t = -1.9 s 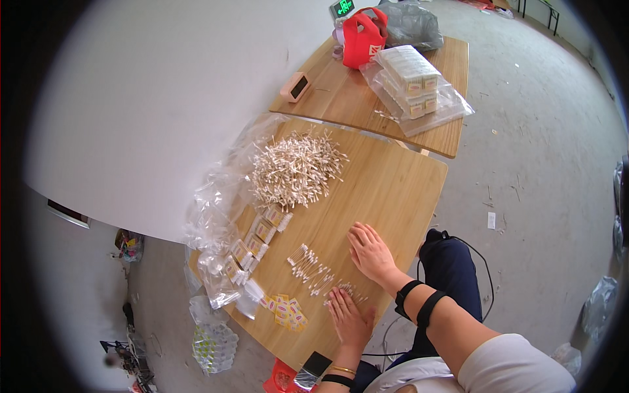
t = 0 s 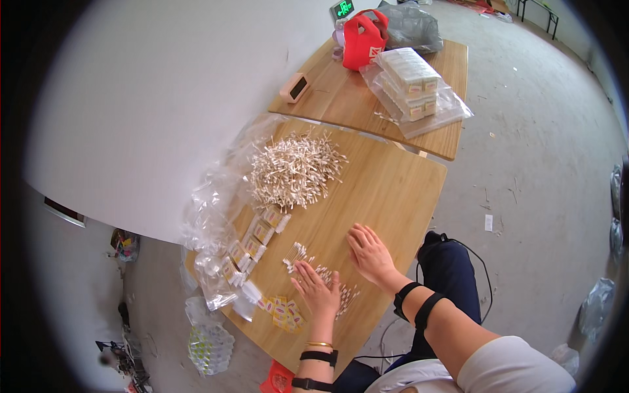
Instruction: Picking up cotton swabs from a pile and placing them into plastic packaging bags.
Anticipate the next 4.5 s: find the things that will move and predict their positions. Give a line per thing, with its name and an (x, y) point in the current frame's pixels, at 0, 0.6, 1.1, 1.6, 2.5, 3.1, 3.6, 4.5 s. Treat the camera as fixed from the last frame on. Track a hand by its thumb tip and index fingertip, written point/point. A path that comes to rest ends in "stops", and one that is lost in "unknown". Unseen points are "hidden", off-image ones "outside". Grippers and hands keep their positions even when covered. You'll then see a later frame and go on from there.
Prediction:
right hand: (351, 250)/(349, 235) (350, 252)/(349, 235) (350, 253)/(349, 236) (350, 254)/(348, 238) (350, 251)/(346, 236) (316, 256)/(307, 239) (332, 243)/(322, 231) (366, 260)/(357, 246)

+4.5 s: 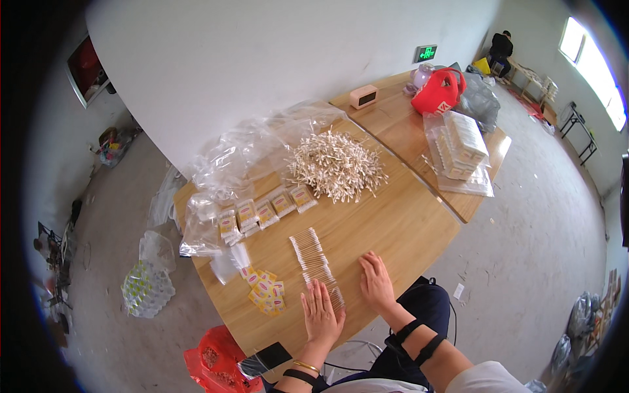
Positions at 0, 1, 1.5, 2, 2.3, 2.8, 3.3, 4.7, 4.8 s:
left hand: (343, 307)/(322, 283) (317, 291)/(314, 290) unknown
right hand: (367, 273)/(365, 257) (357, 274)/(357, 261) (356, 275)/(358, 259) (357, 274)/(358, 259) (358, 274)/(359, 259) (357, 274)/(358, 260) (358, 274)/(358, 261) (339, 294)/(331, 288) (337, 292)/(330, 287)

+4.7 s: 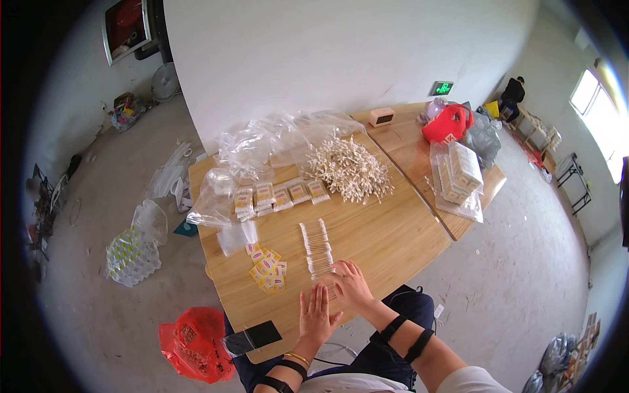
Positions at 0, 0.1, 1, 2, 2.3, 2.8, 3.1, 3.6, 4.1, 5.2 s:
yellow paper label: hidden hidden hidden hidden hidden (257, 269) (258, 267) (255, 256) (315, 298) (321, 295)
left hand: (341, 313)/(323, 287) (341, 313)/(324, 287) (339, 314)/(323, 289) (331, 308)/(304, 285) (337, 311)/(318, 286) (259, 270)/(246, 265) (262, 271)/(249, 266) (254, 261)/(252, 266) (306, 298)/(302, 297) (265, 332)/(263, 331)
right hand: (335, 286)/(328, 279) (333, 283)/(327, 278) (338, 300)/(335, 277) (322, 309)/(325, 281) (325, 309)/(327, 282) (319, 309)/(325, 281) unknown

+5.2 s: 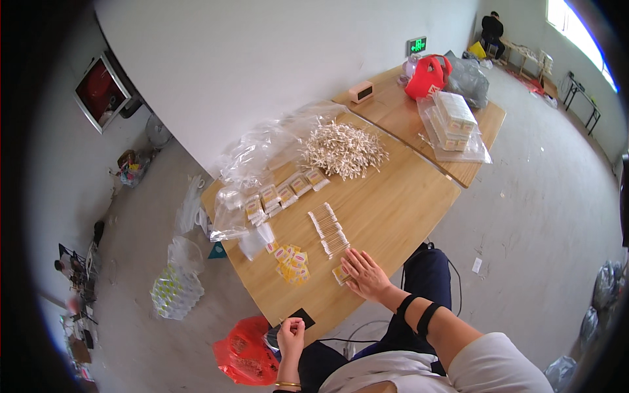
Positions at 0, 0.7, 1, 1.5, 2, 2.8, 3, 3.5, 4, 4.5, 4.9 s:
bunch of cotton swabs: (343, 274) (301, 319) (296, 323) (288, 329) (286, 331) stops
bunch of cotton swabs: (334, 243) (334, 243) (334, 243) (334, 243) (334, 243) (334, 243) (334, 244) (331, 241) (337, 252) (343, 258) (348, 259)
yellow paper label: (341, 273) (299, 319) (295, 322) (289, 327) (283, 331) stops
left hand: (302, 322)/(300, 322) (299, 331)/(292, 334) (294, 326)/(289, 331) (295, 328)/(291, 332) (272, 328)/(277, 337) (262, 333)/(263, 336) (261, 325)/(257, 324) (350, 269)/(333, 252) (356, 272)/(338, 251) (356, 278)/(340, 255) (359, 281)/(339, 257)
right hand: (347, 282)/(343, 258) (312, 325)/(303, 304) unknown

